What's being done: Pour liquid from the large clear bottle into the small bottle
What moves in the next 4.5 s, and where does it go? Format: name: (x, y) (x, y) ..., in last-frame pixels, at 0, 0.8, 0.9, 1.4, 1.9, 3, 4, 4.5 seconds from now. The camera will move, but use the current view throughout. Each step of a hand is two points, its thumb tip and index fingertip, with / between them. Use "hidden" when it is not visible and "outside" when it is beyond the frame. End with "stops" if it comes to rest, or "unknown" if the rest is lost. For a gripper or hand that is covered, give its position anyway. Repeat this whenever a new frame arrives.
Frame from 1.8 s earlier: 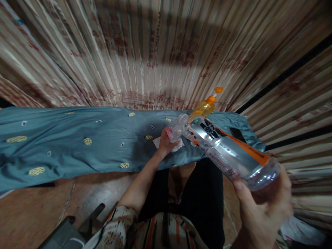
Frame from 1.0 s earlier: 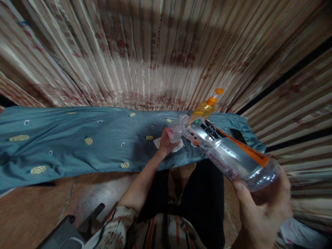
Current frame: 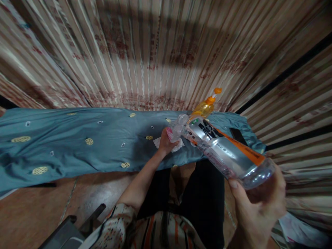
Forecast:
right hand: (223, 174)/(267, 159) (223, 175)/(268, 159) (223, 175)/(268, 159) (223, 175)/(270, 158) (224, 175)/(272, 158) (223, 175)/(270, 158) (222, 176)/(272, 158) (224, 175)/(274, 156)

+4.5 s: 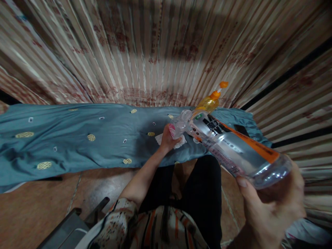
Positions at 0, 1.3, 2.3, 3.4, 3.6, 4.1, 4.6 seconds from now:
right hand: (229, 174)/(284, 155) (229, 175)/(288, 156) (229, 175)/(286, 154) (228, 176)/(289, 154) (229, 175)/(289, 154) (230, 175)/(290, 154) (230, 174)/(292, 155)

